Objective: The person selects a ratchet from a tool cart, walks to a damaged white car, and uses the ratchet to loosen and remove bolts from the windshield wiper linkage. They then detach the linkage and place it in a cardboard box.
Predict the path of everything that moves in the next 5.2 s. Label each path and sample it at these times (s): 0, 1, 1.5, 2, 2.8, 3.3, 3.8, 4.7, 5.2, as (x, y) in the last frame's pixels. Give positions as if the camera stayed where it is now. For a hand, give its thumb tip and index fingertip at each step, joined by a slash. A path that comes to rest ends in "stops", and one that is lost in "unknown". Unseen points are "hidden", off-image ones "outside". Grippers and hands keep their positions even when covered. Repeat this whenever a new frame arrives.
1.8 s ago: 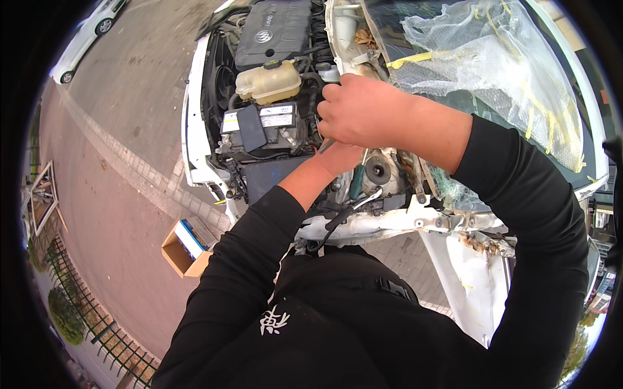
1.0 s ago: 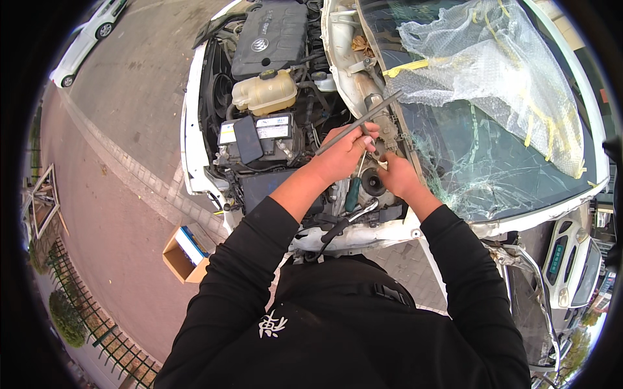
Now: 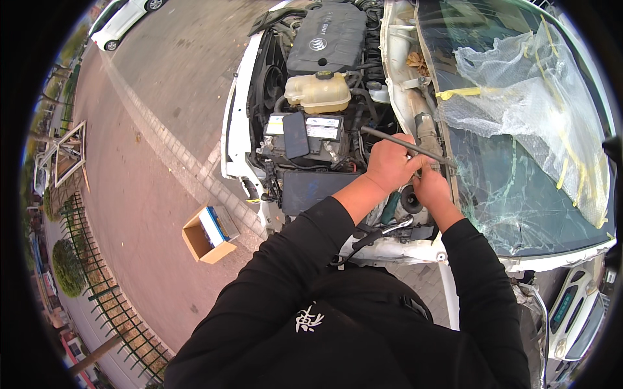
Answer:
metal T-handle socket wrench: (409, 149) (416, 159) (417, 147) (422, 155) (409, 148) (360, 186) (295, 255) (310, 321) (259, 285)
handful of metal bolts: hidden hidden hidden hidden hidden hidden (413, 247) (307, 326) (245, 324)
left hand: (426, 160)/(412, 147) (434, 159)/(424, 151) (428, 164)/(423, 151) (423, 166)/(418, 155) (420, 153)/(419, 154) (376, 178)/(383, 182) (284, 232)/(301, 244) (293, 307)/(308, 313) (229, 309)/(239, 307)
right hand: (416, 178)/(423, 170) (414, 176)/(421, 180) (415, 175)/(418, 164) (416, 174)/(422, 174) (418, 176)/(423, 168) (433, 186)/(431, 184) (414, 227)/(409, 235) (319, 342)/(310, 332) (265, 297)/(270, 297)

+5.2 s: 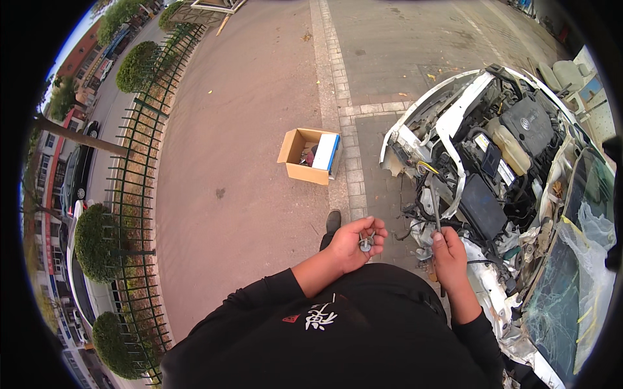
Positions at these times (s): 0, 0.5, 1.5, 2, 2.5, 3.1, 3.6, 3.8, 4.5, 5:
metal T-handle socket wrench: (437, 222) (380, 181) (377, 164) (385, 173) (438, 161) (500, 226) (487, 212) (489, 201) (539, 147) (497, 96)
handful of metal bolts: (366, 243) (288, 171) hidden hidden hidden hidden hidden hidden hidden hidden
dark blue smartphone: (491, 160) (491, 160) (491, 160) (491, 160) (491, 160) (491, 160) (494, 158) (489, 149) (455, 114) (460, 107)
left hand: (368, 218)/(380, 224) (287, 162)/(290, 165) (274, 150)/(275, 160) (304, 203)/(312, 218) (354, 157)/(355, 158) (484, 164)/(478, 141) (489, 176)/(494, 151) (484, 160)/(485, 137) (448, 126)/(455, 105) (488, 72)/(489, 77)
right hand: (434, 234)/(430, 239) (379, 187)/(375, 195) (376, 171)/(376, 177) (380, 179)/(382, 186) (440, 158)/(432, 164) (511, 224)/(495, 227) (505, 219)/(488, 218) (506, 205)/(489, 205) (551, 152)/(535, 149) (497, 90)/(492, 97)

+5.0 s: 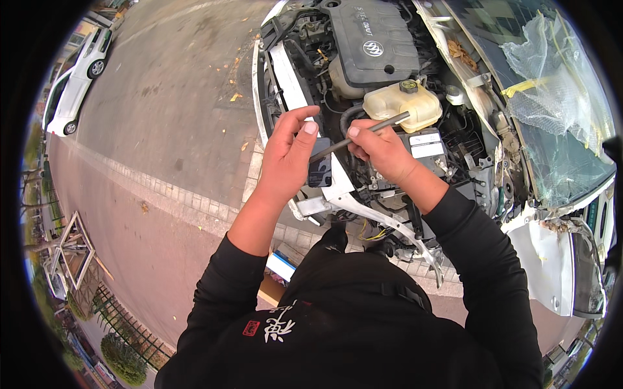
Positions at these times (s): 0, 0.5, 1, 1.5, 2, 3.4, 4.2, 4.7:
metal T-handle socket wrench: (358, 137) (310, 194) (313, 187) (315, 174) (312, 182) (312, 179) (327, 167) (323, 167)
left hand: (312, 127)/(314, 115) (319, 191)/(323, 164) (284, 175)/(293, 176) (287, 188)/(303, 165) (281, 177)/(292, 176) (276, 186)/(275, 162) (256, 175)/(261, 173) (306, 166)/(309, 158)
right hand: (350, 129)/(356, 146) (305, 199)/(310, 198) (319, 193)/(317, 186) (316, 184)/(315, 175) (315, 187)/(318, 182) (314, 184)/(318, 180) (308, 177)/(314, 165) (323, 170)/(330, 166)

